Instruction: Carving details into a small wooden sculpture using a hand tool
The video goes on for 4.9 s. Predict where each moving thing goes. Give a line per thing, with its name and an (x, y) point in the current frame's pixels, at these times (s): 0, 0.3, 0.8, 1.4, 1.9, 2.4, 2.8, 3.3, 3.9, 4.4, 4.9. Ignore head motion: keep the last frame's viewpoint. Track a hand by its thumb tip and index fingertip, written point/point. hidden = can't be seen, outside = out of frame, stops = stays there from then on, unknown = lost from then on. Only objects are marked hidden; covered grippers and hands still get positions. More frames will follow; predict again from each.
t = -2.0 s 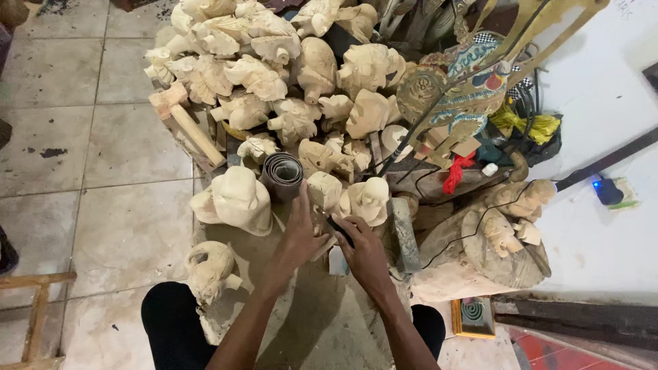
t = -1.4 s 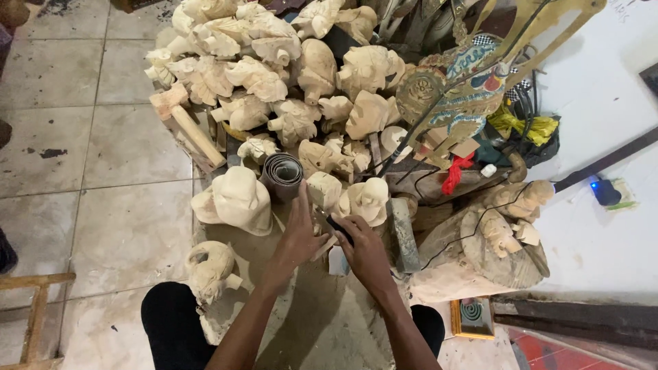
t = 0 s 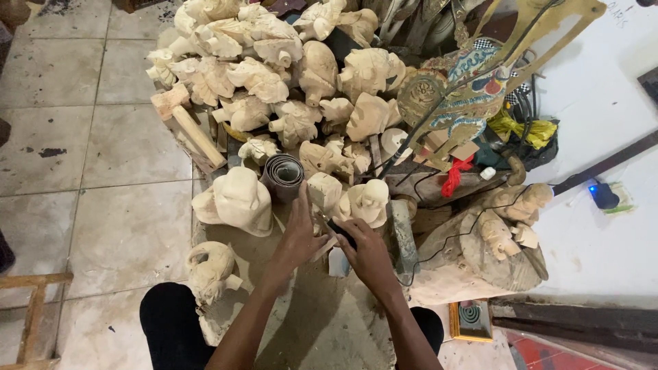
black corded rotary carving tool: (342, 232) (347, 223) (340, 231) (336, 228) (340, 227) (339, 231) (342, 223) (340, 221) (345, 223) (350, 227) (354, 222)
left hand: (329, 232)/(302, 177) (332, 238)/(304, 187) (331, 233)/(304, 183) (329, 230)/(302, 181) (330, 233)/(303, 183) (331, 234)/(303, 182) (330, 232)/(303, 183) (331, 235)/(304, 185) (326, 231)/(305, 180) (325, 236)/(312, 185) (327, 237)/(315, 186)
right hand: (335, 234)/(333, 221) (351, 229)/(351, 211) (335, 233)/(330, 219) (333, 230)/(326, 218) (336, 226)/(329, 213) (334, 231)/(329, 220) (339, 222)/(333, 208) (336, 221)/(332, 210) (343, 223)/(337, 209) (347, 227)/(341, 211) (352, 221)/(346, 206)

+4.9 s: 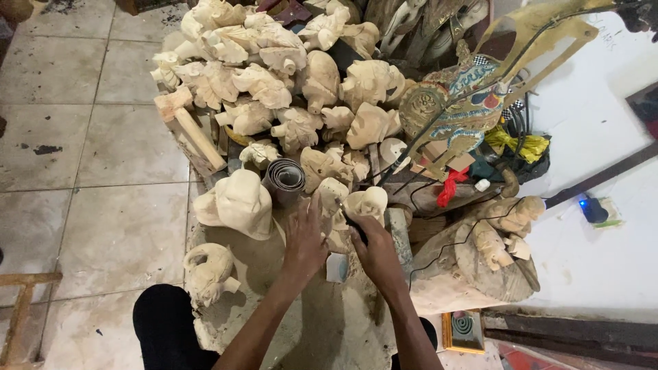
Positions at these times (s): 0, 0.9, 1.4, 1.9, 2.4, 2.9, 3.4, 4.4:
black corded rotary carving tool: (355, 226) (355, 222) (356, 222) (354, 222) (348, 221) (345, 224) (348, 237) (342, 239)
right hand: (353, 225)/(347, 211) (350, 221)/(346, 204) (352, 219)/(348, 207) (349, 219)/(343, 206) (344, 218)/(340, 203) (341, 227)/(334, 213) (345, 239)/(339, 223) (337, 239)/(334, 225)

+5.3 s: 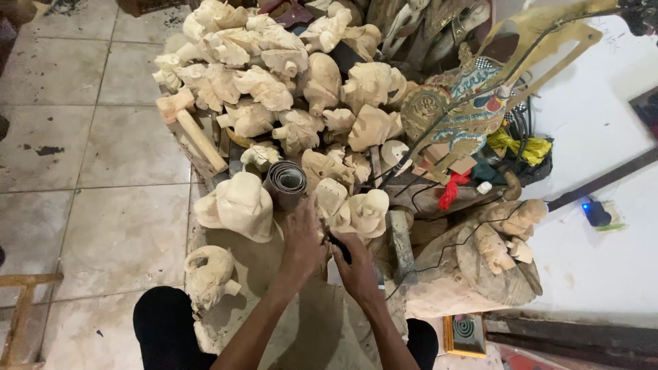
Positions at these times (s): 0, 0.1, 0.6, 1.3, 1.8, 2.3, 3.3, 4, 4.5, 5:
black corded rotary carving tool: (339, 245) (340, 245) (342, 245) (344, 247) (346, 250) (345, 256) (357, 256) (347, 242) stops
left hand: (325, 243)/(312, 194) (325, 244)/(313, 195) (325, 244)/(316, 193) (321, 242)/(309, 192) (327, 240)/(313, 189) (329, 240)/(313, 193) (333, 238)/(307, 196) (332, 247)/(320, 204) (332, 235)/(312, 202) (337, 233)/(317, 201)
right hand: (336, 245)/(333, 230) (337, 243)/(335, 229) (338, 244)/(334, 229) (342, 250)/(338, 237) (342, 252)/(339, 238) (342, 262)/(342, 243) (351, 261)/(358, 243) (348, 250)/(346, 234) (348, 247)/(343, 227) (348, 250)/(346, 229)

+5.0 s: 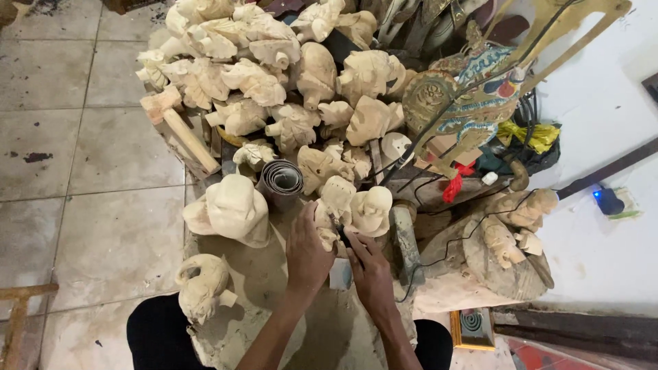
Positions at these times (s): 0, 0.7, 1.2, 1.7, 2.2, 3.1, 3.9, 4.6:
left hand: (337, 236)/(314, 203) (335, 240)/(312, 203) (334, 238)/(311, 204) (334, 238)/(311, 205) (314, 237)/(310, 205) (332, 236)/(305, 205) (333, 246)/(306, 208) (331, 244)/(306, 209)

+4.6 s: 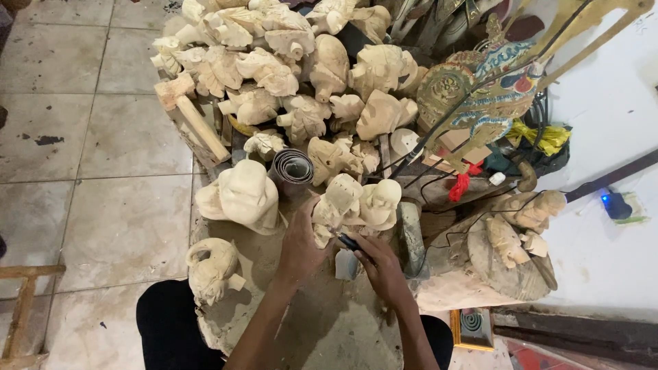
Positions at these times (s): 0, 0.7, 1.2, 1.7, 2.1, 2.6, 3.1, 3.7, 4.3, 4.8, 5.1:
black corded rotary carving tool: (352, 244) (351, 245) (349, 244) (348, 243) (349, 247) (353, 248) (354, 240) (363, 242) (364, 244) (374, 243) (374, 241)
left hand: (340, 233)/(317, 197) (339, 233)/(318, 198) (339, 235)/(317, 199) (338, 235)/(318, 199) (342, 234)/(318, 198) (347, 238)/(317, 189) (340, 231)/(323, 187) (343, 247)/(333, 193) (355, 243)/(331, 193) (356, 254)/(345, 193) (362, 252)/(341, 193)
right hand: (356, 253)/(351, 232) (357, 255)/(351, 236) (356, 254)/(350, 234) (354, 253)/(349, 233) (355, 256)/(349, 240) (356, 257)/(354, 237) (357, 248)/(354, 230) (364, 251)/(362, 232) (367, 253)/(363, 235) (377, 254)/(375, 233) (378, 249)/(375, 231)

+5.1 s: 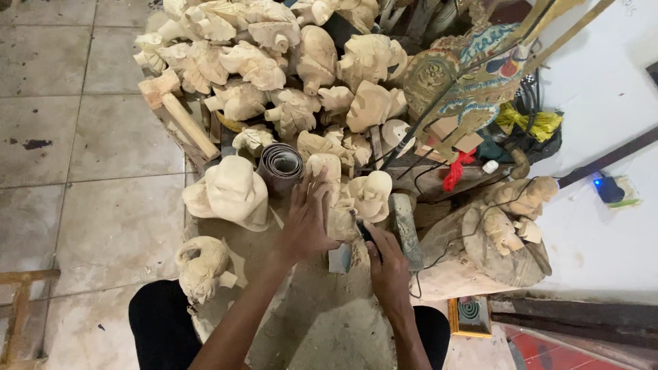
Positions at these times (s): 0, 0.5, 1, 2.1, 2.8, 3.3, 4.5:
left hand: (354, 245)/(331, 187) (362, 229)/(336, 185) (340, 209)/(338, 187) (332, 209)/(338, 186) (367, 233)/(339, 185) (363, 238)/(340, 183) (357, 247)/(333, 192)
right hand: (370, 242)/(367, 224) (369, 241)/(369, 222) (371, 239)/(369, 220) (358, 248)/(357, 228) (370, 246)/(368, 227) (376, 241)/(371, 222) (369, 247)/(368, 226)

